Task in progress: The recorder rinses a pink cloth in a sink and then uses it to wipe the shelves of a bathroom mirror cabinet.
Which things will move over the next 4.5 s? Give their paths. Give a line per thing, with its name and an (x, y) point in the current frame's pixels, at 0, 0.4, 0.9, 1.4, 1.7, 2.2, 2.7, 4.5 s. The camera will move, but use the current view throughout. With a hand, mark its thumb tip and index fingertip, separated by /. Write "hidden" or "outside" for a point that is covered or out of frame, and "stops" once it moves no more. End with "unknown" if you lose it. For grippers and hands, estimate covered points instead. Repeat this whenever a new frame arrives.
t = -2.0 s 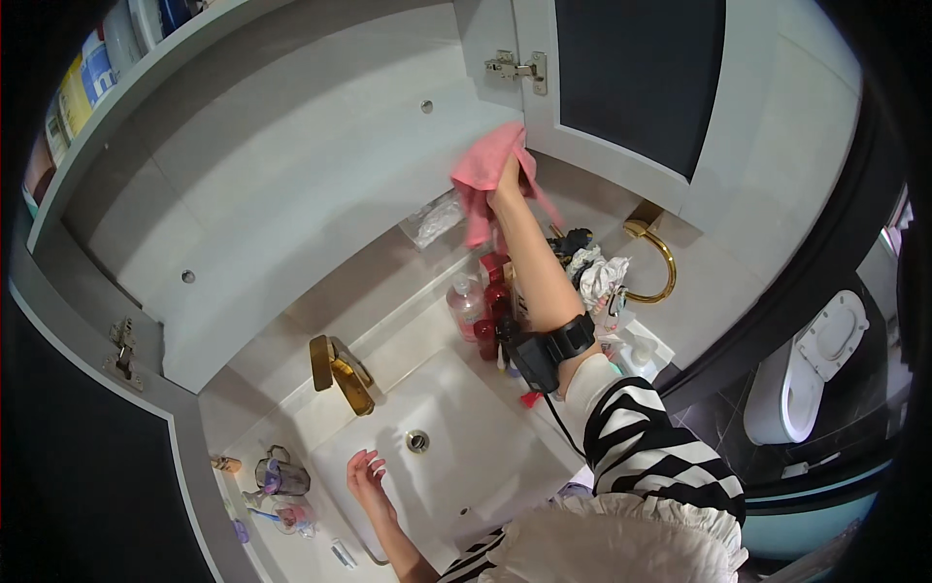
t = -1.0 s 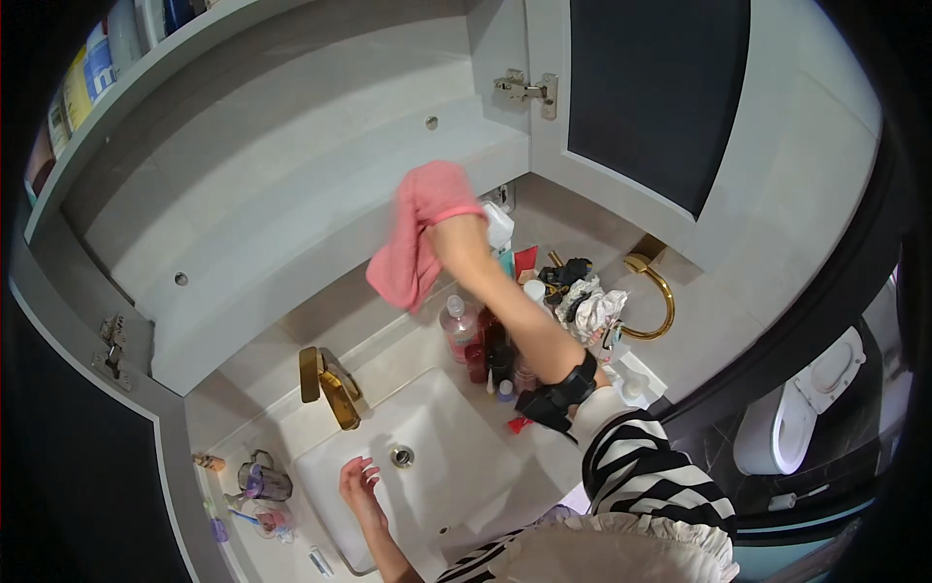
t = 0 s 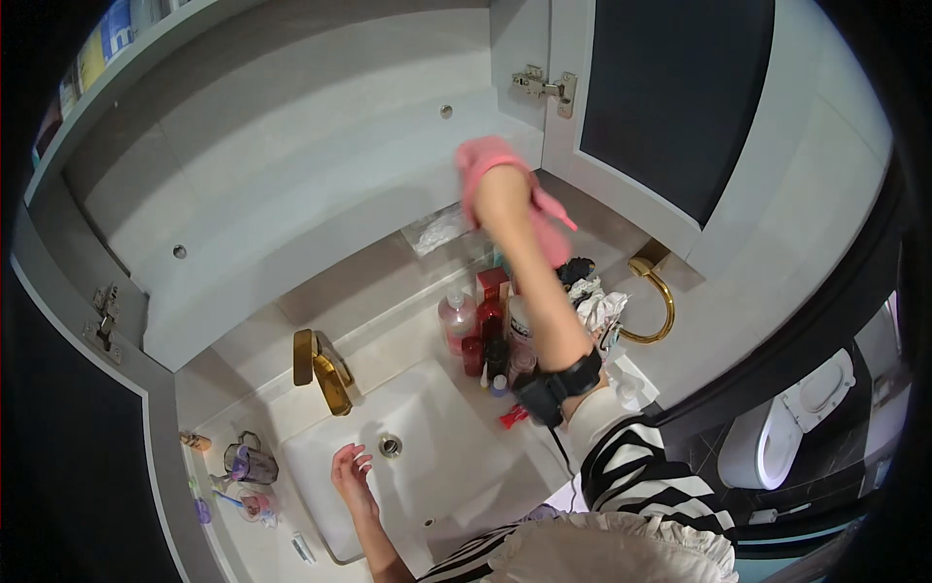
pink cloth: (498, 178) (508, 180) (380, 247) (505, 180) (324, 261) (341, 217) (327, 194) (373, 162)
right hand: (472, 188)/(480, 185) (511, 160)/(510, 155) (397, 212)/(393, 210) (488, 165)/(483, 155) (295, 262)/(298, 255) (329, 159)/(337, 171) (339, 139)/(344, 133) (385, 113)/(386, 111)

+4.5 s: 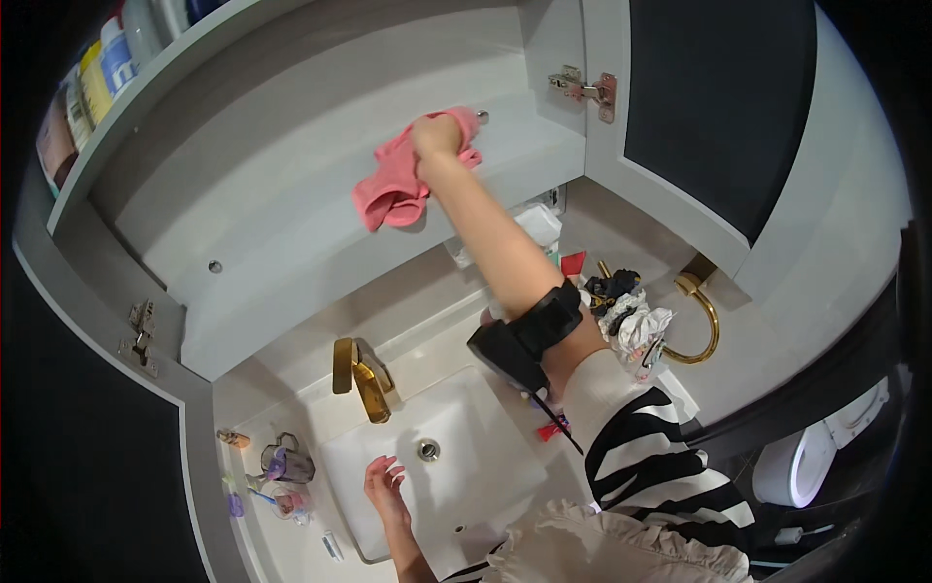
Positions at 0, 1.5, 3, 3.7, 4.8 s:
pink cloth: (408, 171) (407, 170) (466, 147) (482, 143) (448, 161)
left hand: (377, 467)/(383, 459) (386, 463)/(391, 456) (383, 472)/(388, 465) (382, 480)/(388, 472) (385, 485)/(390, 476)
right hand: (416, 120)/(418, 118) (430, 127)/(426, 129) (478, 105)/(472, 105) (487, 109)/(476, 104) (416, 157)/(422, 147)

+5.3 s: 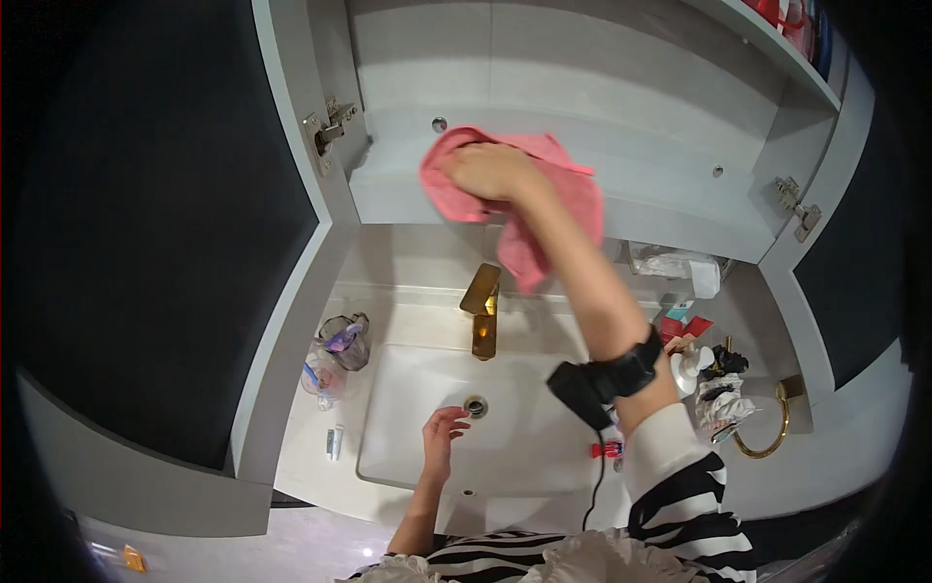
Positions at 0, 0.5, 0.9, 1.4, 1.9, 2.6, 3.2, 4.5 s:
pink cloth: (517, 192) (560, 201) (580, 193) (492, 151) (496, 147) (502, 155) (496, 154) (491, 150)
left hand: (450, 414)/(459, 411) (431, 424)/(441, 418) (449, 418)/(459, 415) (439, 418)/(448, 414) (433, 418)/(442, 414) (430, 417)/(438, 413) (440, 416)/(449, 412) (440, 419)/(449, 414)
right hand: (456, 169)/(454, 179) (533, 164)/(524, 170) (546, 171)/(538, 164) (443, 132)/(464, 120) (442, 120)/(461, 107) (490, 126)/(482, 120) (485, 135)/(474, 127) (479, 131)/(477, 128)

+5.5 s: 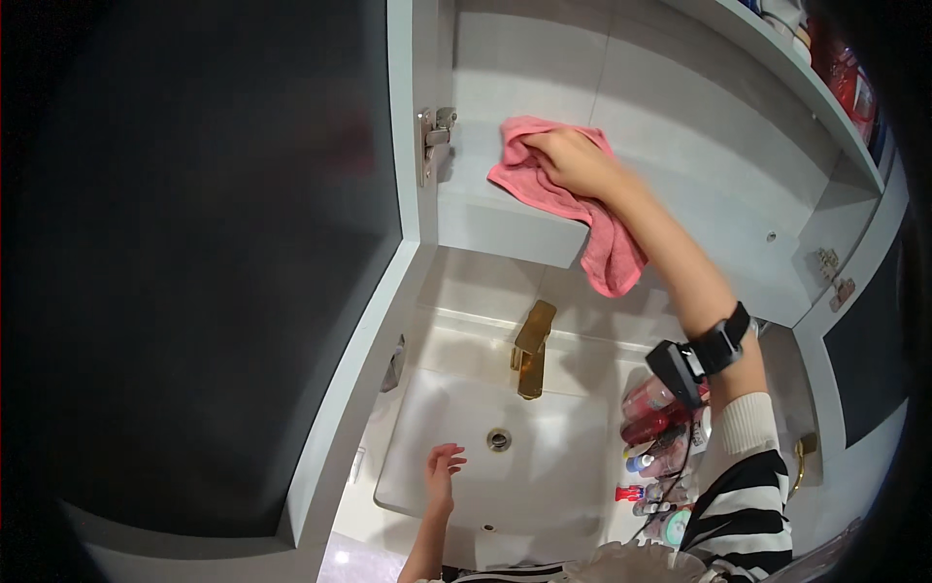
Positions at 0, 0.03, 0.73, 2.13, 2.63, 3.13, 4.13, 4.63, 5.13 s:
pink cloth: (568, 189) (570, 187) (585, 190) (569, 185) (733, 242) (631, 194) (759, 255) (760, 251) (711, 208)
left hand: (452, 450)/(459, 447) (452, 450)/(459, 447) (460, 452)/(468, 449) (465, 454)/(471, 451) (495, 453)/(500, 451) (500, 454)/(504, 454) (482, 455)/(486, 453) (486, 452)/(492, 451) (491, 460)/(498, 460)
right hand: (549, 154)/(541, 143) (539, 153)/(529, 142) (595, 145)/(600, 126) (608, 156)/(604, 132) (767, 217)/(770, 216) (609, 159)/(602, 134) (789, 237)/(797, 233) (790, 232)/(793, 226) (656, 171)/(651, 165)

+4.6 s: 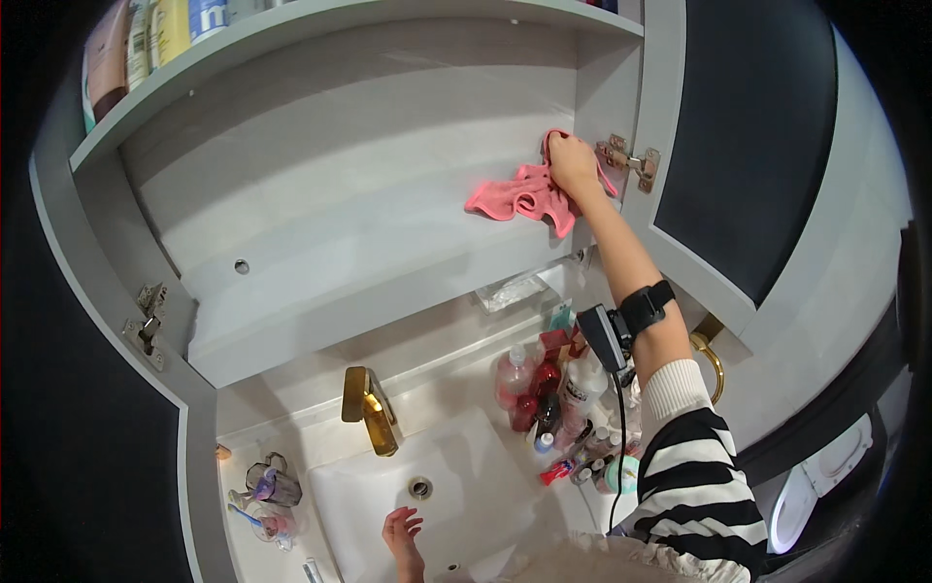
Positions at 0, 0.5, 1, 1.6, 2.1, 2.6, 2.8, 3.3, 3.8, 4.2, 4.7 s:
pink cloth: (533, 191) (433, 200) (348, 233) (532, 180) (536, 181) (521, 187) (464, 203) (316, 263) (313, 299) (422, 465) (445, 477)
left hand: (400, 515)/(406, 510) (410, 518)/(417, 514) (396, 525)/(403, 521) (399, 525)/(401, 521) (389, 526)/(396, 522) (397, 522)/(404, 517) (405, 517)/(413, 513) (395, 521)/(401, 515) (336, 517)/(340, 498) (341, 507)/(387, 473) (406, 543)/(400, 506)
right hand: (556, 151)/(557, 144) (357, 208)/(351, 205) (306, 228)/(301, 216) (555, 157)/(563, 149) (561, 160)/(566, 150) (543, 173)/(552, 173) (483, 186)/(495, 185) (335, 246)/(342, 244) (397, 195)/(352, 197) (445, 334)/(397, 346) (462, 402)/(438, 382)

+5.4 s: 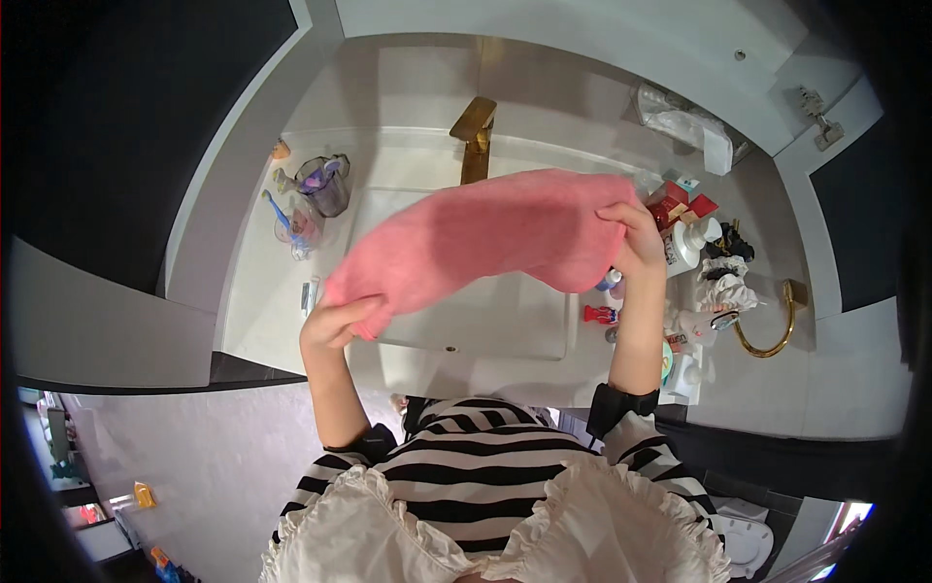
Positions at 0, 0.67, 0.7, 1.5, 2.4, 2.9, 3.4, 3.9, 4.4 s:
pink cloth: (488, 236) (502, 261) (492, 258) (480, 221) (519, 239) (772, 136) outside outside outside
left hand: (368, 302)/(380, 258) (371, 228)/(383, 221) (373, 225)/(386, 223) (381, 190)/(413, 196) (530, 274)/(538, 222) (447, 218)/(466, 193) (421, 215)/(440, 199) (409, 229)/(428, 217) (424, 223)/(447, 216)
right hand: (603, 212)/(592, 186) (605, 203)/(591, 191) (602, 203)/(588, 193) (569, 176)/(547, 176) (559, 237)/(520, 216) (798, 144)/(785, 116) outside outside unknown

